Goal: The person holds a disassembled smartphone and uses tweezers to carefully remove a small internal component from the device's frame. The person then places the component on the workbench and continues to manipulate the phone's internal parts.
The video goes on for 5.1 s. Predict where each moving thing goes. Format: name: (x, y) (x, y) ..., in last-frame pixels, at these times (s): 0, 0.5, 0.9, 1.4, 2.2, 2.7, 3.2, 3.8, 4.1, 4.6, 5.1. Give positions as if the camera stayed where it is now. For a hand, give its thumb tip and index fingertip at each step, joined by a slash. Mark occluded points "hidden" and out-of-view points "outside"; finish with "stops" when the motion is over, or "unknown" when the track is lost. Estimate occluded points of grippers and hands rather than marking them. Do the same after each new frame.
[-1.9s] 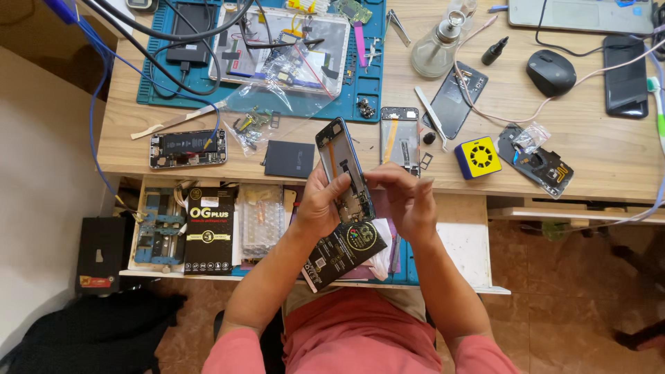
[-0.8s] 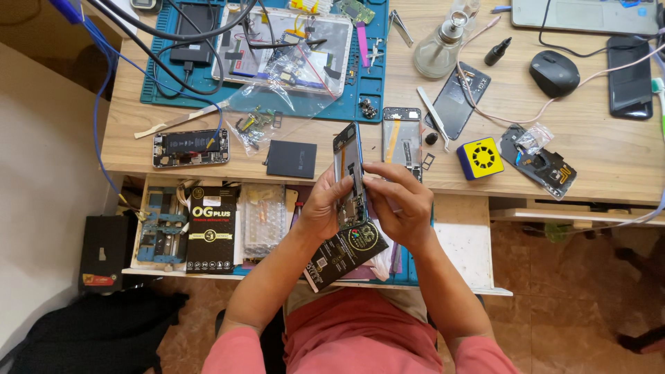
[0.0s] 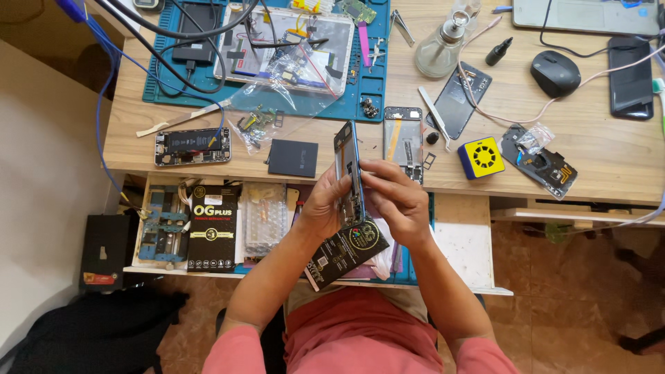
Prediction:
disassembled smartphone with blue frame: (349, 175) (350, 170) (384, 181) (389, 185) stops
left hand: (348, 179)/(361, 165) (349, 173)/(358, 161) (363, 199)/(356, 153) (392, 178)/(401, 176) (382, 181)/(388, 179) (381, 177)/(386, 177) (386, 180)/(391, 180) stops
right hand: (373, 193)/(364, 176) (368, 186)/(372, 180) (408, 181)/(409, 178) (410, 187)/(409, 185) (404, 186)/(405, 186) (397, 188)/(397, 186) (399, 187)/(401, 184) stops

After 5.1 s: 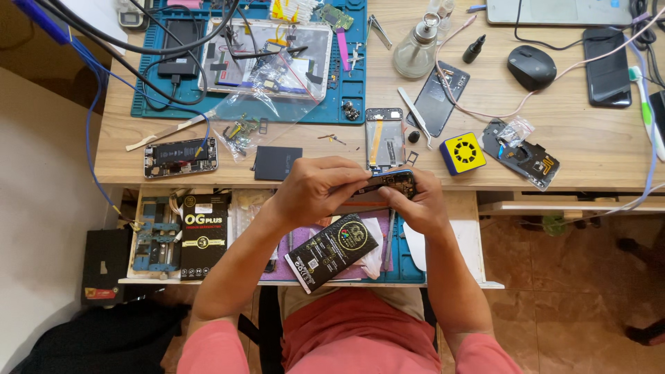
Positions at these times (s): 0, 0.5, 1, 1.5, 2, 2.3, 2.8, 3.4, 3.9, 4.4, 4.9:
left hand: (362, 180)/(370, 181) (361, 182)/(367, 185) (363, 181)/(367, 184) (365, 181)/(369, 182) (367, 183)/(373, 183) (366, 183)/(373, 183) (368, 181)/(376, 179) (370, 182)/(374, 181) (368, 185)/(372, 186) (367, 185)/(372, 187) (368, 193)/(373, 191)

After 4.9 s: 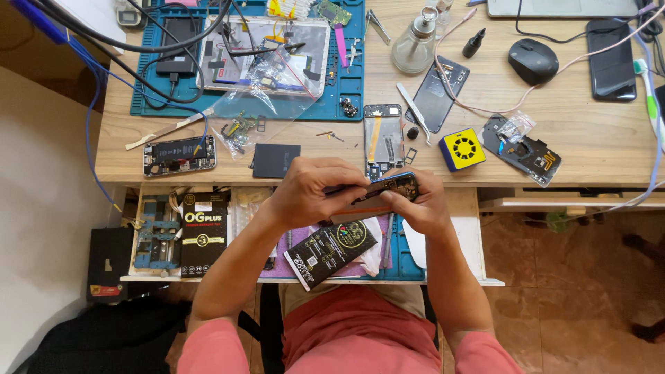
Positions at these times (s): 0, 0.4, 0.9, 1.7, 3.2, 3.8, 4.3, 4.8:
disassembled smartphone with blue frame: (368, 193) (368, 197) (369, 200) (373, 199) (369, 190) (362, 153) (354, 159) (350, 160)
left hand: (364, 190)/(368, 188) (363, 195)/(368, 197) (363, 199)/(365, 206) (369, 193)/(376, 197) (351, 164)/(354, 157) (360, 159)/(362, 150) (357, 164)/(362, 160) (356, 164)/(359, 161)
right hand: (383, 189)/(386, 189) (384, 196)/(386, 193) (381, 201)/(382, 190) (381, 192)/(388, 184) (382, 179)/(389, 172) (380, 163)/(399, 154) (372, 164)/(373, 158) (360, 160)/(353, 159)

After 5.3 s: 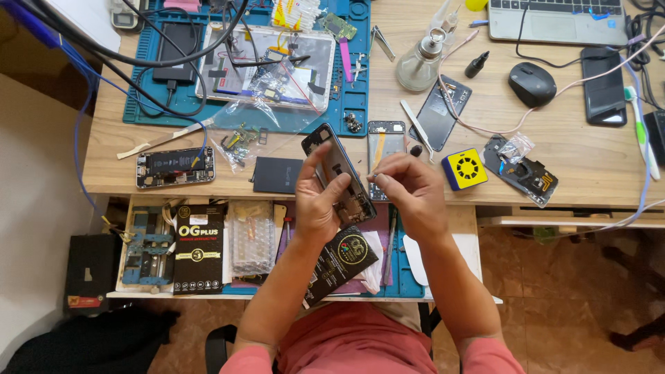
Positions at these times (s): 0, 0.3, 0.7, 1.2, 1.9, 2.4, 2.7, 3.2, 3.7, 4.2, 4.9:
left hand: (350, 176)/(329, 146) (342, 174)/(315, 145) (349, 186)/(324, 166) (351, 185)/(330, 172) (352, 187)/(331, 173) (346, 178)/(322, 165) (349, 183)/(325, 169) (356, 194)/(335, 173) (353, 191)/(332, 171) (347, 180)/(327, 164) (346, 180)/(330, 164)
right hand: (378, 175)/(378, 174) (374, 177)/(374, 178) (366, 184)/(367, 182) (365, 182)/(367, 181) (362, 183)/(364, 182) (358, 184)/(356, 178) (357, 183)/(356, 179) (365, 192)/(367, 192) (366, 192)/(367, 188) (357, 188)/(357, 182) (360, 184)/(356, 185)

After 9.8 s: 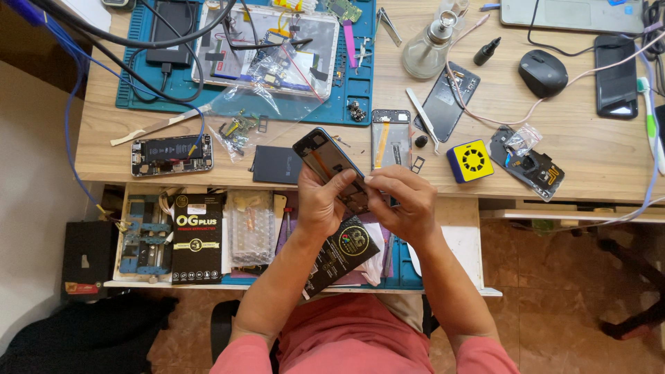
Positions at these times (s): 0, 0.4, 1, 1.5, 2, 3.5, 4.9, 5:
left hand: (355, 172)/(333, 149) (355, 173)/(333, 150) (363, 183)/(343, 159) (361, 180)/(341, 158) (357, 176)/(334, 152) (353, 171)/(336, 152) stops
right hand: (366, 184)/(364, 185) (366, 184)/(365, 179) (375, 192)/(375, 191) (378, 193)/(375, 184) (377, 187)/(370, 176) (368, 185)/(366, 186) stops

